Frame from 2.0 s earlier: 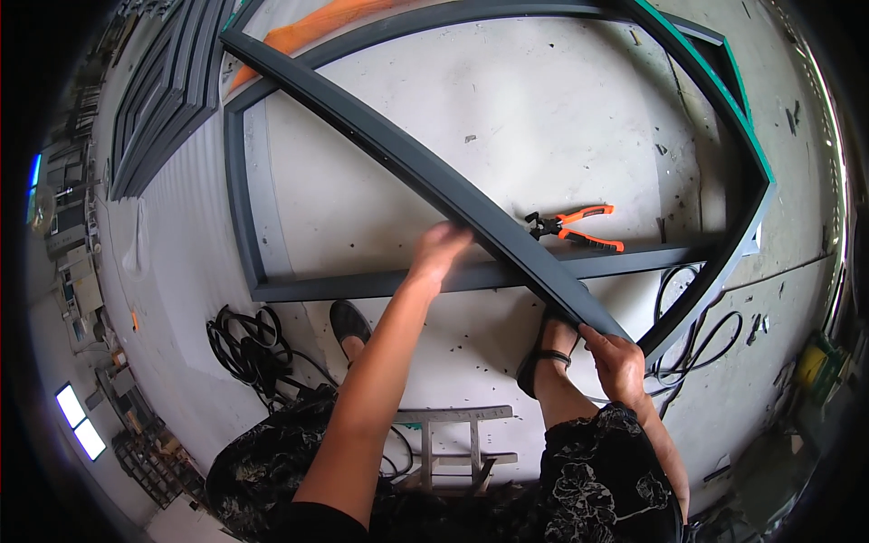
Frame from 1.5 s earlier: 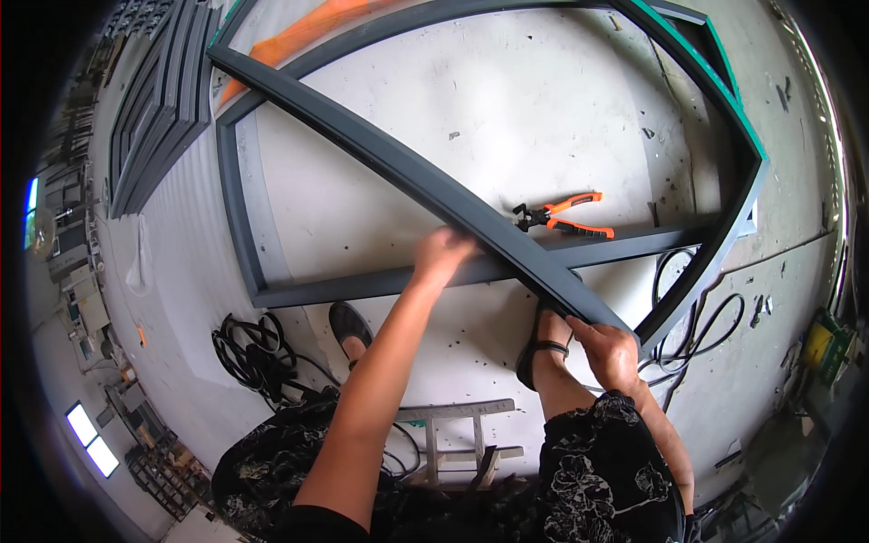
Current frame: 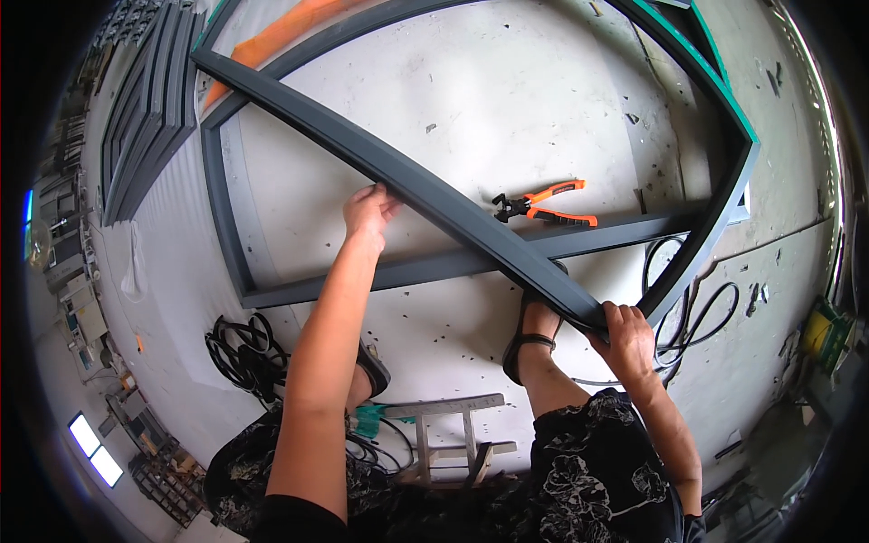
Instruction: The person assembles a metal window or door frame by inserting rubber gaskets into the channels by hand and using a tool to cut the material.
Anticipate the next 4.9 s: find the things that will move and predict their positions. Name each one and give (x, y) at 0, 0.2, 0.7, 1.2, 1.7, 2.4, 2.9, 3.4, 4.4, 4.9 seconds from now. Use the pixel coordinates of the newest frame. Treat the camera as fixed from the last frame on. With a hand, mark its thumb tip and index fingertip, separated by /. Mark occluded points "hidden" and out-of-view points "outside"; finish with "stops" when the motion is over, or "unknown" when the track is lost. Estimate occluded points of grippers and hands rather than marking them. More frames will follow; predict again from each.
dark grey metal window frame with green edge: (414, 186) (386, 153) (337, 110) (364, 121) (365, 116) (357, 119) (358, 123) (352, 127) (362, 129) (353, 132)
black rubber gasket strip: (663, 358) (663, 358) (663, 358) (439, 329) (434, 324) (436, 319) (439, 318) (443, 318) (451, 316) (458, 336)
left hand: (382, 180)/(386, 184) (356, 150)/(362, 153) (351, 154)/(364, 152) (348, 145)/(361, 150) (345, 140)/(358, 144) (365, 173)/(379, 176) (381, 195)/(393, 202) (397, 219)/(406, 224) (344, 146)/(352, 145) (415, 249)/(427, 250)
right hand: (595, 335)/(609, 303) (571, 322)/(588, 291) (433, 268)/(441, 229) (479, 347)/(474, 333) (474, 341)/(466, 332) (470, 335)/(462, 331) (469, 334)/(461, 331) (468, 333)/(458, 330) (477, 329)/(472, 322) (482, 348)/(476, 342)

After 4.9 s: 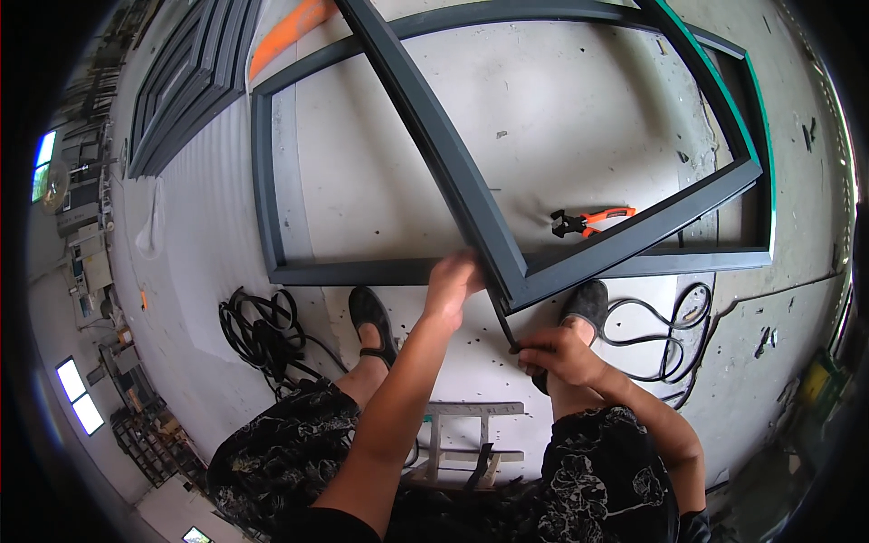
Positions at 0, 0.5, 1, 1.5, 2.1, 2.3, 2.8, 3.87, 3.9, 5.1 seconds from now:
dark grey metal window frame with green edge: (429, 122) (432, 124) (434, 125) (431, 128) (436, 132) (435, 133) (393, 140) (376, 197) stops
orange-handled cutting pliers: (587, 223) (587, 223) (587, 223) (587, 223) (587, 223) (587, 223) (587, 223) (587, 223) (587, 223) (575, 311)
black rubber gasket strip: (511, 338) (508, 339) (512, 334) (509, 333) (510, 328) (509, 330) (497, 331) (485, 324) (485, 324) (454, 359)
left hand: (473, 248)/(483, 251) (475, 249)/(481, 249) (477, 252)/(485, 257) (478, 262)/(487, 266) (490, 283)/(496, 284) (493, 289)/(499, 290) (444, 293)/(446, 290) (420, 334)/(427, 343) (425, 333)/(432, 339) (433, 320)/(438, 325)
right hand: (526, 353)/(520, 347) (519, 351)/(508, 360) (520, 348)/(512, 354) (519, 346)/(510, 349) (518, 344)/(511, 347) (518, 343)/(511, 346) (547, 330)/(543, 315) (630, 238)/(632, 230) (640, 238)/(641, 230) (588, 363)/(511, 268)

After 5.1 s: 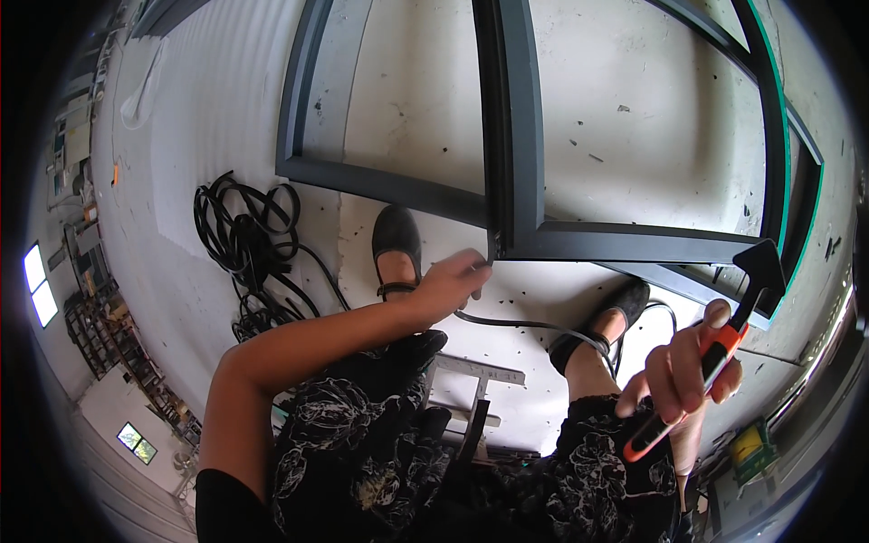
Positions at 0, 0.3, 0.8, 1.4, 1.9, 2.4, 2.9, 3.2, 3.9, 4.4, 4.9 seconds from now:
orange-handled cutting pliers: (720, 346) (573, 328) (536, 290) (528, 287) (529, 286) (595, 298) stops
black rubber gasket strip: (496, 322) (493, 323) (486, 317) (482, 308) (489, 304) (493, 314) (490, 291) (496, 286) (500, 284) (509, 275) (517, 264)
left hand: (487, 274)/(485, 279) (489, 267)/(487, 279) (487, 268)/(487, 278) (486, 271)/(482, 278) (487, 270)/(482, 273) (495, 269)/(498, 281) (494, 272)/(495, 274) (490, 261)/(486, 262) (494, 245)/(493, 246) (493, 251)/(491, 254) (495, 263)/(498, 262)
right hand: (714, 393)/(716, 299) (572, 363)/(567, 314) (542, 316)/(535, 283) (536, 313)/(530, 288) (542, 304)/(537, 284) (532, 326)/(537, 289) (492, 312)/(492, 304) (490, 311)/(488, 326) (497, 311)/(500, 320) (512, 299)/(519, 297) (528, 274)/(524, 270)

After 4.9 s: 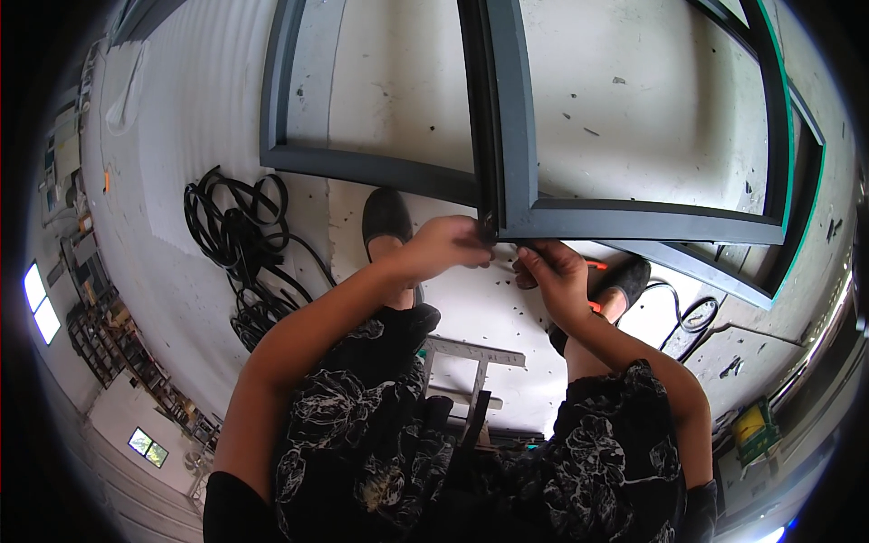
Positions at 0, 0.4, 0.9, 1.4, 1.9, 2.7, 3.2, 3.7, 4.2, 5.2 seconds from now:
dark grey metal window frame with green edge: (512, 106) (512, 106) (512, 106) (512, 106) (493, 103) (385, 58) (384, 50) (385, 43) (392, 46) (441, 44)
black rubber gasket strip: (511, 244) (509, 243) (509, 242) (510, 243) (509, 246) (577, 227) (576, 221) (587, 220) (586, 219) (598, 261)
left hand: (487, 244)/(491, 242) (486, 246)/(487, 246) (494, 245)/(496, 242) (496, 240)/(495, 241) (487, 242)/(487, 243) (381, 201)/(382, 200) (380, 200)/(380, 198) (382, 200)/(382, 199) (386, 200)/(383, 202) (566, 273)/(561, 260)
right hand: (522, 254)/(518, 250) (524, 251)/(520, 245) (526, 253)/(523, 249) (524, 254)/(525, 257) (532, 259)/(529, 265) (662, 256)/(665, 244) (654, 252)/(658, 240) (661, 255)/(663, 244) (661, 247)/(666, 240) (582, 320)/(584, 299)

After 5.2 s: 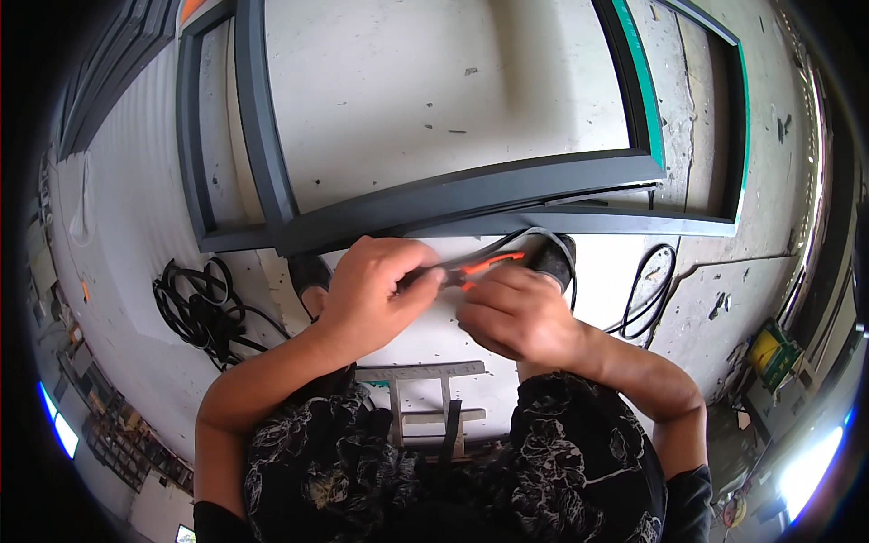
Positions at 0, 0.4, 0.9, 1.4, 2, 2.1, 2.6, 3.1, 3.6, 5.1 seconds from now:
orange-handled cutting pliers: (482, 269) (464, 276) (466, 297) (475, 307) (479, 295) (486, 295) (612, 291) (625, 325) stops
black rubber gasket strip: (468, 258) (444, 263) (431, 261) (446, 271) (420, 286) (419, 289) (486, 244) (490, 226) (456, 222) (461, 222)
left hand: (436, 280)/(430, 269) (412, 282)/(410, 285) (406, 281)/(403, 283) (419, 292)/(411, 283) (422, 296)/(410, 290) (424, 296)/(413, 290) (479, 254)/(492, 239) (447, 247)/(456, 219) (396, 254)/(400, 234) (400, 255)/(404, 237)
right hand: (486, 318)/(474, 298) (485, 292)/(473, 274) (473, 314)/(450, 277) (476, 314)/(457, 279) (489, 300)/(470, 263) (501, 296)/(488, 263) (590, 288)/(603, 275) (526, 215)/(513, 214) (514, 206)/(498, 225) (510, 206)/(508, 214)

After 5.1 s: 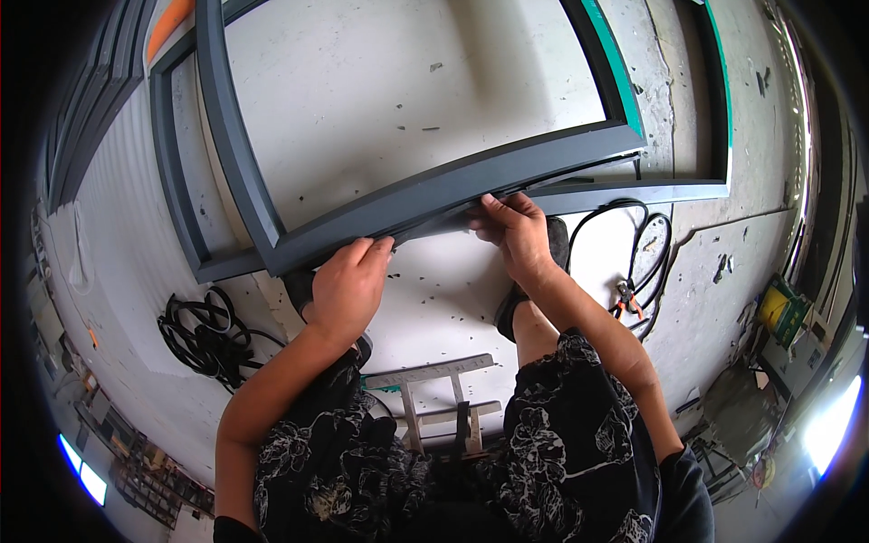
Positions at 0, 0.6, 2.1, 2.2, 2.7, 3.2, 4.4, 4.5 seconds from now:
dark grey metal window frame with green edge: (234, 149) (234, 149) (234, 149) (234, 149) (234, 149) (228, 170) stops
black rubber gasket strip: (441, 219) (436, 221) (432, 219) (433, 218) (426, 223) (415, 225) (374, 240) (367, 244)
left hand: (386, 260)/(387, 242) (393, 260)/(390, 239) (373, 248)/(374, 244) (369, 249)/(369, 246) (367, 250)/(368, 251) (371, 245)/(372, 242) (337, 270)/(332, 262) (316, 286)/(314, 279)
right hand: (488, 196)/(488, 204) (477, 203)/(476, 218) (487, 198)/(490, 197) (487, 198)/(491, 196) (471, 203)/(474, 203) (457, 206)/(460, 204) (422, 225)/(422, 219) (411, 229)/(411, 224)

